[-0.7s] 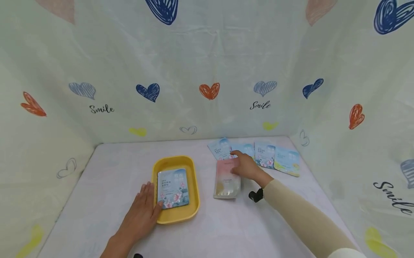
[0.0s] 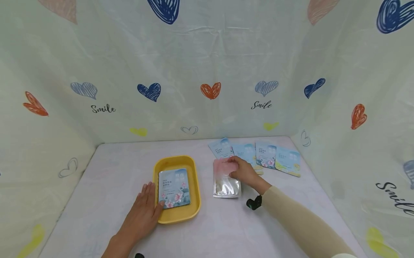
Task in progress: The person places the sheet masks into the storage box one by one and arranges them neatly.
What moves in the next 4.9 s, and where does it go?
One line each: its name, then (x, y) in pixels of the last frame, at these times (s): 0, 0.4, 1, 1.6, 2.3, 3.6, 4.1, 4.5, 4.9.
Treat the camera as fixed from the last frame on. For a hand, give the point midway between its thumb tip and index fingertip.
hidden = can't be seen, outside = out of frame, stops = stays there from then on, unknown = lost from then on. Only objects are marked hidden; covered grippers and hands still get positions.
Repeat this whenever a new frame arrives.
pink and silver sheet mask packet: (227, 178) (226, 175) (226, 176) (225, 172) (218, 166) (179, 180) (174, 183) (172, 183) (172, 187)
right hand: (227, 169) (229, 167) (229, 167) (228, 162) (221, 155) (181, 168) (175, 171) (174, 173) (173, 176)

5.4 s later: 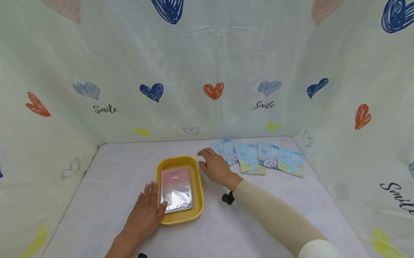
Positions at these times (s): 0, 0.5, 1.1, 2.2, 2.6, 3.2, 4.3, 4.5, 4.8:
blue pink-flowered sheet mask packet: (226, 152) (226, 152) (226, 153) (228, 181) (231, 182) (229, 180) (225, 182) stops
right hand: (197, 160) (227, 158) (224, 163) (218, 193) (227, 171) (224, 173) (226, 169) (224, 172) (222, 174)

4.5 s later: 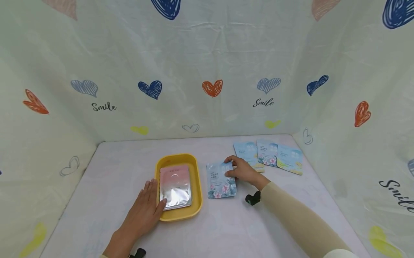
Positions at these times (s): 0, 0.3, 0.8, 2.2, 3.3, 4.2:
blue pink-flowered sheet mask packet: (221, 180) (220, 180) (221, 177) (203, 164) (176, 182) (174, 186)
right hand: (223, 170) (222, 172) (222, 166) (205, 154) (176, 171) (174, 175)

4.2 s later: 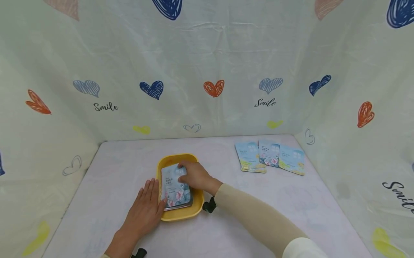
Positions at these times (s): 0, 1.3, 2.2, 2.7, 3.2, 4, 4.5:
blue and yellow sheet mask packet: (248, 155) (247, 154) (238, 165) (232, 177) (232, 178) (231, 178) (234, 175)
right hand: (175, 175) (243, 160) (230, 177) (223, 190) (231, 169) (232, 171) (234, 163)

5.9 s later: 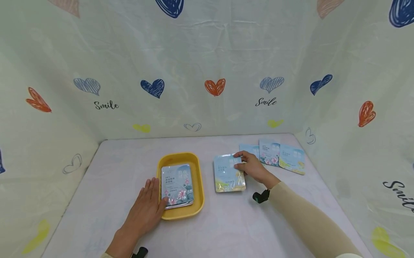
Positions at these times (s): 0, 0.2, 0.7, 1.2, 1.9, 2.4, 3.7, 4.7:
blue and yellow sheet mask packet: (230, 173) (228, 170) (223, 165) (206, 165) (182, 178) (176, 183) stops
right hand: (232, 162) (232, 160) (227, 154) (210, 154) (184, 166) (178, 171) (205, 153) (247, 162)

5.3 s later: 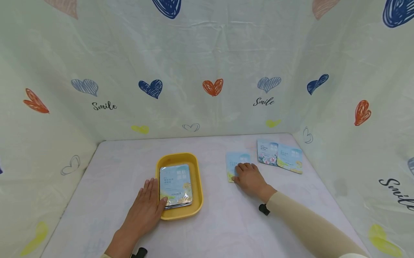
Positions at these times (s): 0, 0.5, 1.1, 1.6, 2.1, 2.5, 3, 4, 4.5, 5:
blue and yellow sheet mask packet: (239, 167) (233, 174) (233, 174) (233, 173) (233, 170) (230, 175) (226, 173) (219, 161) (204, 163) (185, 174)
right hand: (233, 176) (228, 177) (233, 167) (233, 167) (233, 158) (231, 166) (229, 163) (222, 151) (207, 154) (186, 163)

